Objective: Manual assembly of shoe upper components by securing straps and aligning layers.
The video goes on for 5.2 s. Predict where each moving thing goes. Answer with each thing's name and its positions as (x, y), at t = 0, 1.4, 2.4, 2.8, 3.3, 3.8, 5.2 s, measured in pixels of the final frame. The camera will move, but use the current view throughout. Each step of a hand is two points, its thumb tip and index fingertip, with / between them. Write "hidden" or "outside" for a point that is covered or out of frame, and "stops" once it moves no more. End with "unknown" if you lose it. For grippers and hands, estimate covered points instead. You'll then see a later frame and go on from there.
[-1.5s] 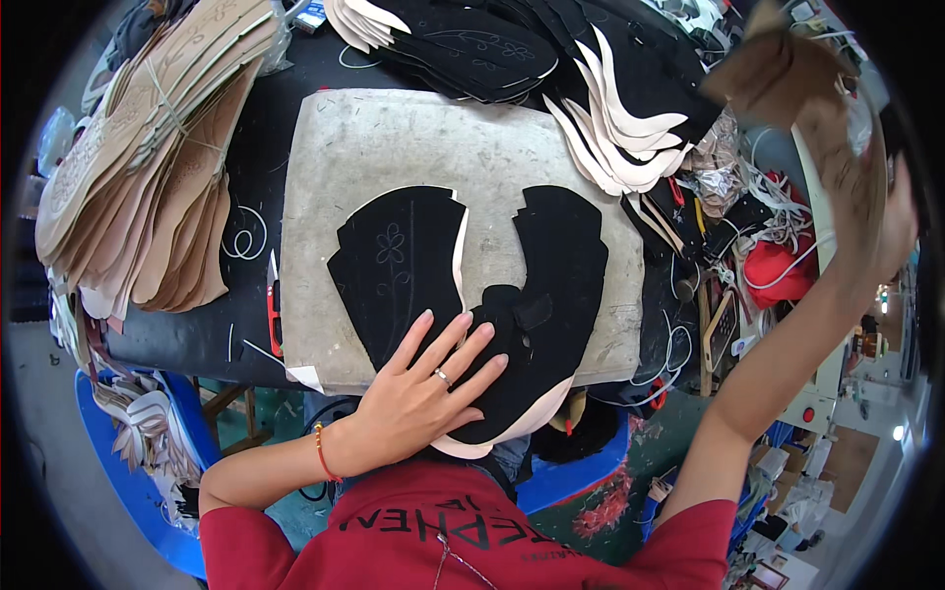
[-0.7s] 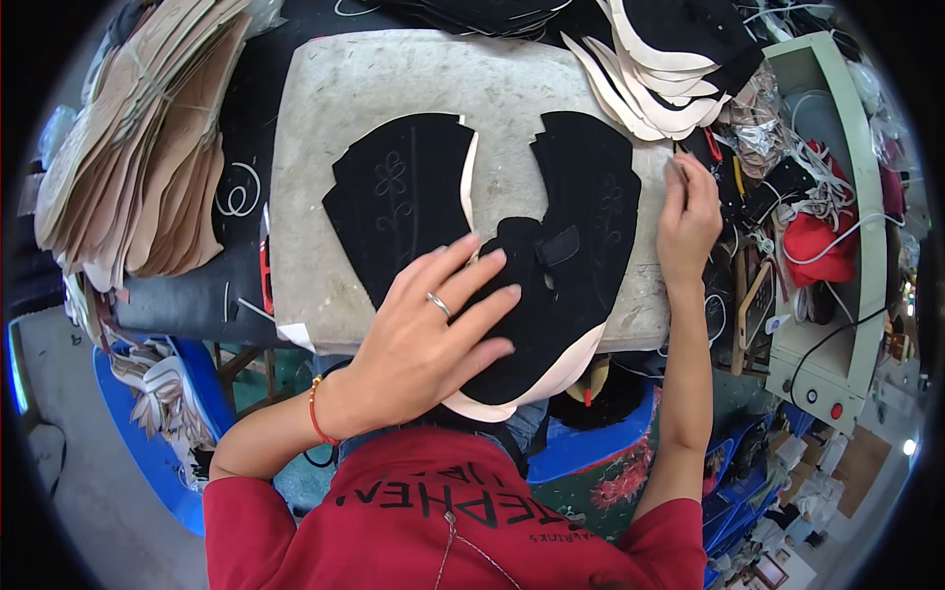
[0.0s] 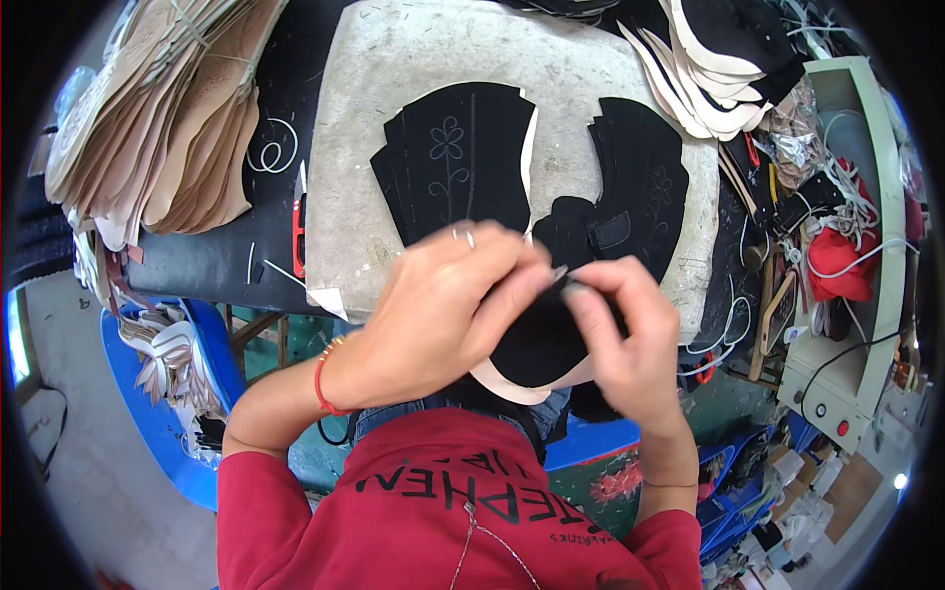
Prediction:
black shoe upper with pale pink trim: (549, 302) (547, 306) (546, 301) (541, 299) (540, 302) (547, 301) (527, 297)
black strap with tan backing: (570, 283) (605, 284) (630, 282) (618, 295) (619, 272) (628, 292) (588, 263)
left hand: (539, 279)/(533, 246) (552, 272)/(554, 255) (549, 258)/(557, 238) (553, 257)/(554, 241) (552, 257)/(562, 243) (544, 256)/(551, 240) (518, 256)/(528, 244)
right hand: (579, 290)/(579, 279) (567, 284)/(575, 266) (588, 271)/(574, 265) (577, 281)/(574, 262) (570, 264)/(572, 268) (587, 276)/(575, 266) (564, 272)/(570, 254)

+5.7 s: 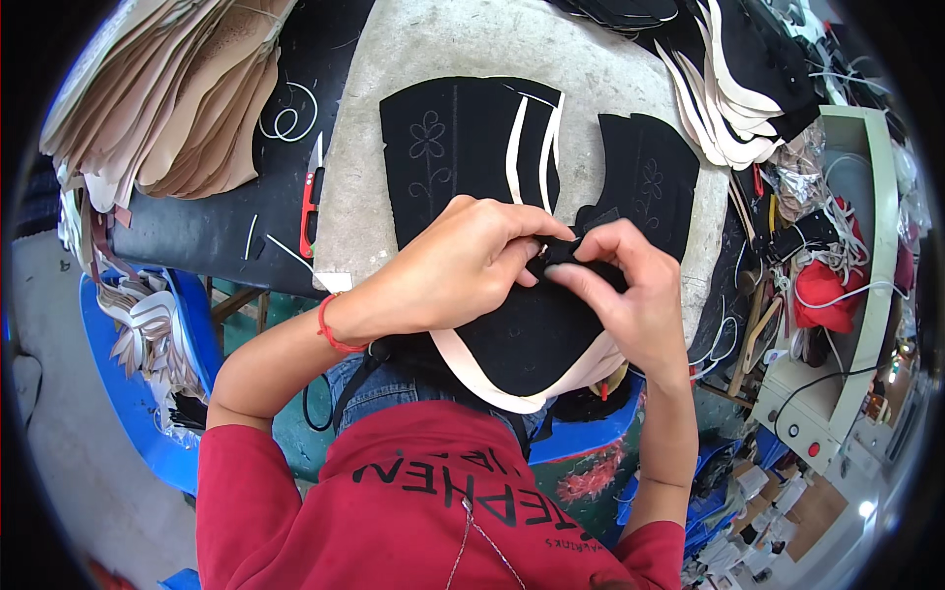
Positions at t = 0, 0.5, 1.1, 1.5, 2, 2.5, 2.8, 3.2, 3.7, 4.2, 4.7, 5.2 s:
black shoe upper with pale pink trim: (540, 298) (552, 299) (553, 294) (561, 291) (563, 276) hidden (764, 66) (772, 69) stops
black shoe upper with pale pink trim: hidden hidden hidden hidden hidden (585, 280) (585, 280) (585, 280) (585, 280) (574, 295) (563, 302) (549, 305)
black strap with tan backing: (588, 265) (610, 273) (617, 271) (630, 295) (622, 283) (763, 109) (786, 70) hidden hidden hidden hidden hidden
black strap with tan backing: hidden hidden hidden hidden hidden hidden hidden (733, 197) (602, 291) (606, 259) (607, 270) (578, 279)
left hand: (536, 245)/(558, 234) (569, 253)/(562, 259) (552, 258)/(531, 248) (548, 248)/(532, 236) (522, 212)/(520, 190) (544, 323)/(580, 261) (537, 300)/(576, 244) (523, 293)/(566, 237) (575, 278)/(563, 289) (557, 254)/(583, 217) (573, 257)/(573, 239) (561, 254)/(568, 238)
right hand: (568, 273)/(579, 250) (582, 284)/(597, 268) (596, 272)/(601, 260) (611, 260)/(596, 221) (603, 248)/(591, 237) unknown

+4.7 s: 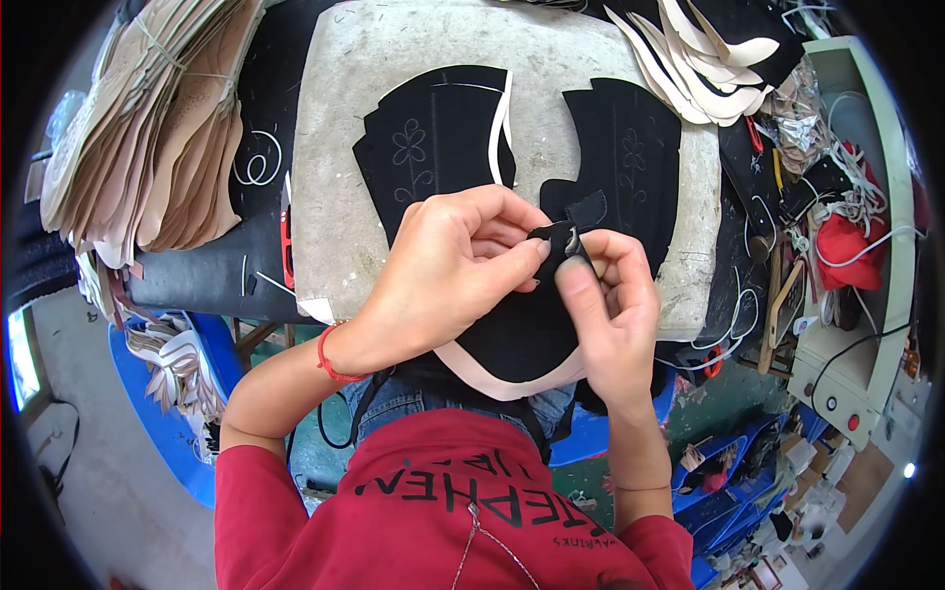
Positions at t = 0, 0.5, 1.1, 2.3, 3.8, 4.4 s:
black shoe upper with pale pink trim: (540, 299) (524, 304) (536, 301) (518, 298) (503, 300) (514, 304)
black strap with tan backing: (580, 260) (551, 273) (615, 271) (593, 254) (588, 268) (610, 242)
left hand: (538, 252)/(540, 232) (528, 250)/(534, 232) (534, 265)/(543, 251) (518, 258)/(527, 246) (539, 245)/(543, 251) (535, 275)/(521, 258)
right hand: (565, 268)/(570, 245) (538, 266)/(562, 241) (571, 263)/(571, 258) (567, 264)/(577, 245) (551, 271)/(562, 255) (565, 259)/(562, 261)

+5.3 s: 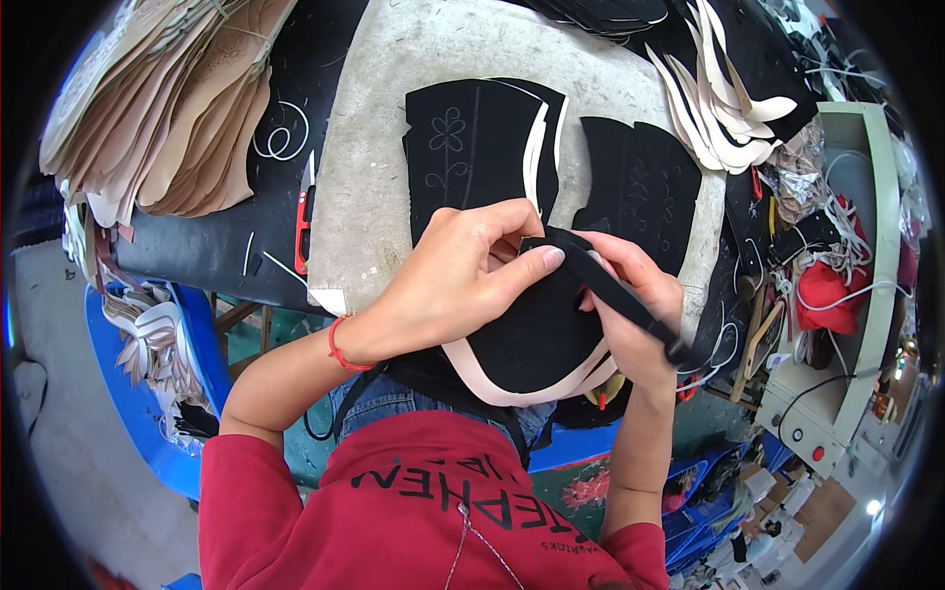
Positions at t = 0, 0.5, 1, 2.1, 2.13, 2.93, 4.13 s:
black shoe upper with pale pink trim: (549, 298) (594, 278) (853, 67) (767, 69) stops
black shoe upper with pale pink trim: hidden hidden (579, 309) (579, 309) (579, 309) (567, 307) (550, 326)
black strap with tan backing: (620, 298) (680, 248) hidden hidden hidden hidden hidden
black strap with tan backing: hidden hidden hidden (612, 309) (605, 309) (585, 282) (587, 304)
left hand: (549, 259)/(532, 259) (521, 285)/(516, 238) (535, 371)/(575, 315) (565, 296)/(562, 305) (560, 297)/(554, 307) (549, 284)/(571, 237) (565, 280)/(571, 261)
right hand: (586, 264)/(577, 238) (660, 237)/(652, 214) unknown

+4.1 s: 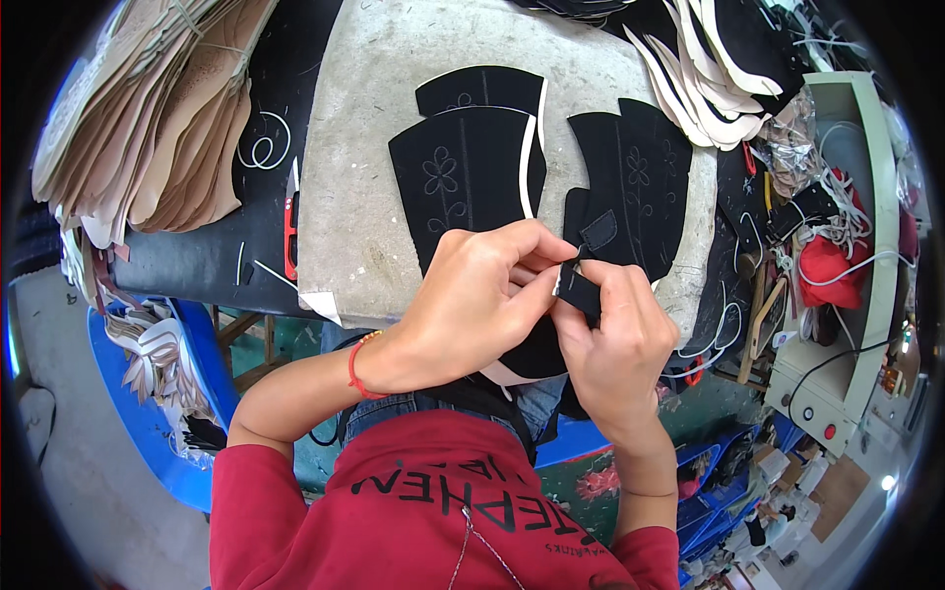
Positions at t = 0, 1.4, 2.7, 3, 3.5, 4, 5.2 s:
black shoe upper with pale pink trim: (543, 317) (539, 296) (536, 301) (539, 310) (540, 299) (535, 291) (836, 159)
black strap with tan backing: (579, 292) (613, 293) (600, 272) (612, 285) (605, 265) (596, 308) (889, 203)
left hand: (554, 269)/(560, 250) (541, 252)/(547, 241) (536, 255)/(559, 252) (572, 258)/(567, 264) (553, 270)/(530, 259) (540, 252)/(531, 240) (526, 281)/(536, 181)
right hand: (563, 285)/(588, 265) (609, 307)/(606, 268) (587, 284)/(599, 259) (586, 288)/(597, 274) (586, 274)/(602, 256) (606, 289)/(606, 270) (876, 210)/(868, 192)

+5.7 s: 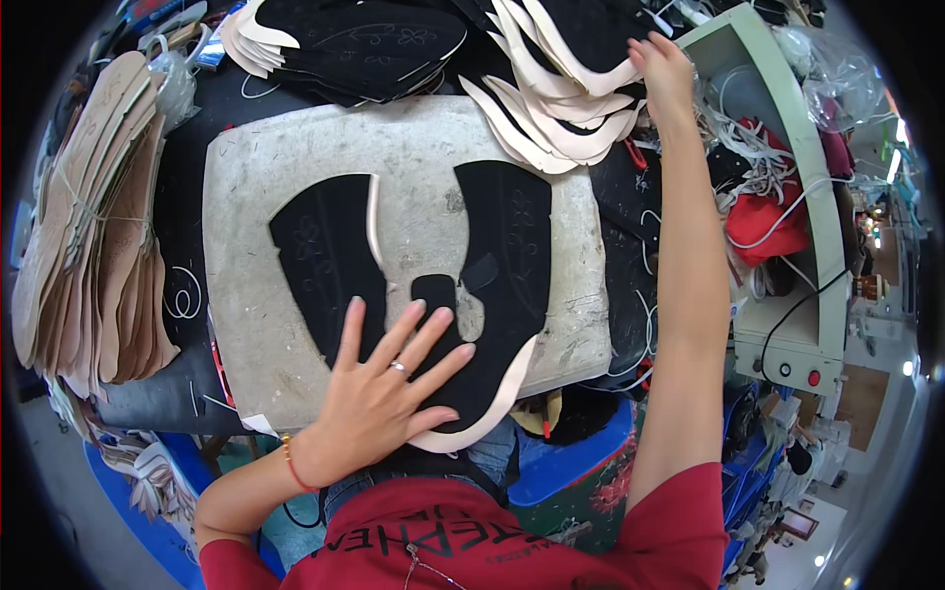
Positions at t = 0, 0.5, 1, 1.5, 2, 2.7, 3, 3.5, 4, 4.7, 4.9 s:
black shoe upper with pale pink trim: (440, 342) (440, 342) (440, 342) (408, 390) (408, 397) (396, 403) (397, 396) (385, 397) (385, 400) (374, 388) (376, 391)
black strap with tan backing: hidden hidden (426, 366) (445, 337) (443, 338) (448, 363) (463, 345) (441, 341) (453, 350) (446, 343) (468, 348)
left hand: (453, 419)/(465, 354) (452, 403)/(460, 359) (408, 368)/(416, 373) (409, 343)/(410, 318) (414, 352)/(413, 332) (402, 357)/(403, 341) (402, 356)/(411, 336) (382, 346)/(407, 328) (397, 342)/(413, 337) (390, 336)/(383, 325) (399, 342)/(390, 331)
right hand: (644, 45)/(644, 36) (572, 258)/(567, 240) (431, 378)/(424, 349) (448, 342)/(441, 340) (448, 342)/(437, 340) (449, 362)/(448, 353) (441, 347)/(444, 336) (434, 350)/(437, 327) (442, 357)/(441, 341) (446, 351)/(432, 337) (477, 323)/(454, 304)

